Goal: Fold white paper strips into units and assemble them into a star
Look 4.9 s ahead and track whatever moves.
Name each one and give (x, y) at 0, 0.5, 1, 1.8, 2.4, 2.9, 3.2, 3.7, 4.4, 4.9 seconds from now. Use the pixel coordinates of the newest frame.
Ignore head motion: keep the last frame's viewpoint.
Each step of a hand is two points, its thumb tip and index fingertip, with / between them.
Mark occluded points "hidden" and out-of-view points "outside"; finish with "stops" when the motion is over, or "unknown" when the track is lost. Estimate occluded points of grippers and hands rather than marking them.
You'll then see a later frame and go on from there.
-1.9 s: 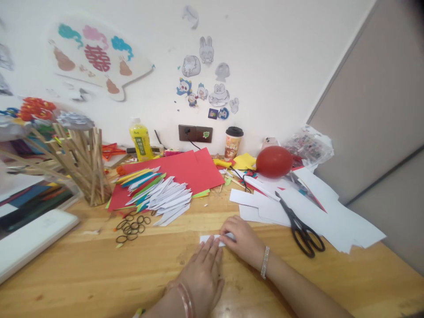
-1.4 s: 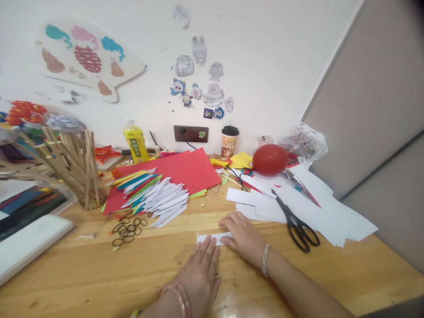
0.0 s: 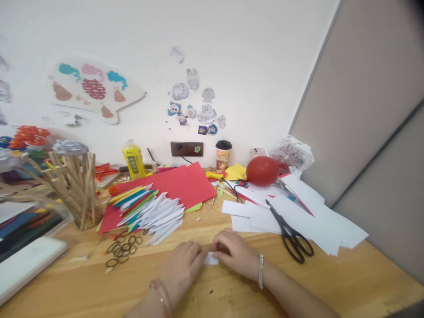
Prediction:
white paper strip: (211, 258) (208, 264) (207, 252) (206, 249) (209, 250) (209, 247) stops
left hand: (202, 258)/(205, 259) (202, 255)/(200, 264) (203, 270)/(200, 279) (207, 265)/(206, 269) (209, 263)/(208, 268) (212, 260)/(207, 264) (213, 259)/(208, 262) (211, 258)/(209, 262) stops
right hand: (215, 254)/(213, 253) (213, 260)/(211, 265) (215, 263)/(216, 270) (211, 267)/(214, 262) (215, 263)/(217, 262) (215, 260)/(218, 260) (216, 258)/(218, 257) (215, 275)/(216, 257) (214, 258)/(217, 258) (215, 272)/(215, 255)

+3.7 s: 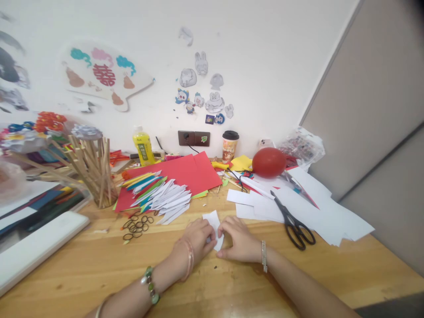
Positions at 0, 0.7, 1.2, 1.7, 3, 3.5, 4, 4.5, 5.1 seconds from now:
left hand: (215, 239)/(213, 242) (215, 236)/(212, 240) (213, 236)/(212, 240) (213, 236)/(212, 239) (201, 240)/(211, 239) (208, 246)/(209, 251) (208, 242)/(208, 248) (210, 236)/(209, 243) (210, 237)/(208, 242)
right hand: (219, 253)/(220, 238) (218, 240)/(221, 239) (219, 251)/(219, 237) (225, 234)/(220, 231) (226, 231)/(221, 229) (217, 245)/(216, 246) (216, 242)/(217, 242) (215, 236)/(218, 237) (213, 239)/(215, 237)

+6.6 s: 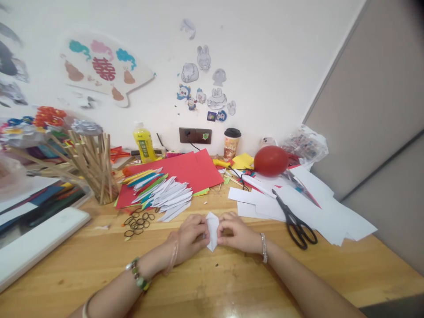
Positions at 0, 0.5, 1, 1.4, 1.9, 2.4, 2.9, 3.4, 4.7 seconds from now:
left hand: (209, 240)/(208, 243) (208, 254)/(207, 253) (213, 244)/(210, 246) (211, 245)/(210, 246) (214, 253)/(211, 248) (213, 253)/(212, 248) (213, 253)/(211, 246) (211, 249)/(208, 249) (211, 242)/(209, 247)
right hand: (215, 244)/(218, 240) (219, 255)/(220, 249) (215, 248)/(215, 244) (218, 254)/(217, 250) (219, 252)/(218, 248) (218, 245)/(218, 245) (218, 247)/(217, 242) (218, 247)/(218, 243) (215, 249)/(217, 241)

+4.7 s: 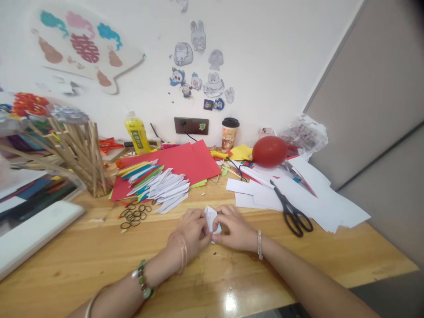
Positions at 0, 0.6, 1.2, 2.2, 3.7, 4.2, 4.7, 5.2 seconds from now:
white paper strip: (212, 223) (212, 224) (213, 225) (213, 209) stops
left hand: (209, 232)/(206, 237) (209, 231)/(206, 237) (211, 232)/(205, 232) (200, 218)/(206, 211) (201, 216)/(199, 223) (201, 217)/(199, 222) (200, 213)/(199, 218) (205, 222)/(211, 219)
right hand: (213, 239)/(215, 232) (212, 247)/(214, 229) (219, 227)/(213, 224) (227, 220)/(223, 218) (222, 215)/(222, 219) (222, 218)/(223, 220) (222, 214)/(223, 218) (222, 215)/(223, 216)

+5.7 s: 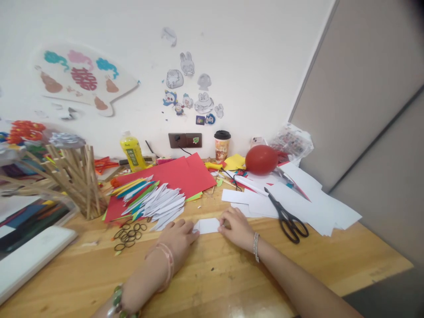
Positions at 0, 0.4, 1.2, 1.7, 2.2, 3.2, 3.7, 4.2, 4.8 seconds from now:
left hand: (193, 236)/(197, 239) (195, 234)/(196, 233) (200, 235)/(200, 232) (200, 230)/(203, 228) unknown
right hand: (220, 228)/(221, 226) (219, 239)/(208, 240) (219, 228)/(221, 227) (217, 228)/(220, 228) (215, 227)/(215, 229) (217, 224)/(220, 227) (218, 224)/(221, 222) (217, 226)/(213, 227) (218, 223)/(220, 227)

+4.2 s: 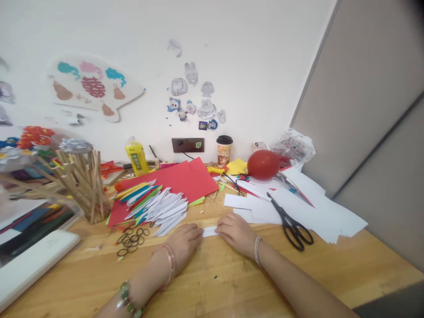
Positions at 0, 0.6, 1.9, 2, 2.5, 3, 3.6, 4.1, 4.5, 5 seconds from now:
white paper strip: (210, 231) (210, 233) (213, 232) (212, 232) (200, 233) (160, 196) hidden hidden hidden hidden
white paper strip: (238, 202) (238, 202) (238, 202) (238, 202) (238, 202) (238, 202) (238, 202) (238, 203) (239, 200) (213, 238)
left hand: (199, 239)/(207, 239) (201, 232)/(200, 238) (202, 249)/(206, 238) (205, 256)/(207, 241) (188, 236)/(192, 241) (160, 206)/(161, 199) (183, 229)/(187, 224) (185, 230)/(188, 229) (186, 230)/(189, 231) (211, 256)/(216, 256)
right hand: (220, 232)/(216, 233) (221, 229)/(223, 232) (224, 239)/(217, 227) (225, 238)/(217, 227) (230, 227)/(224, 229) (250, 207)/(246, 201) (247, 214)/(245, 201) (245, 206)/(243, 208) (247, 203)/(246, 208) (223, 236)/(222, 241)

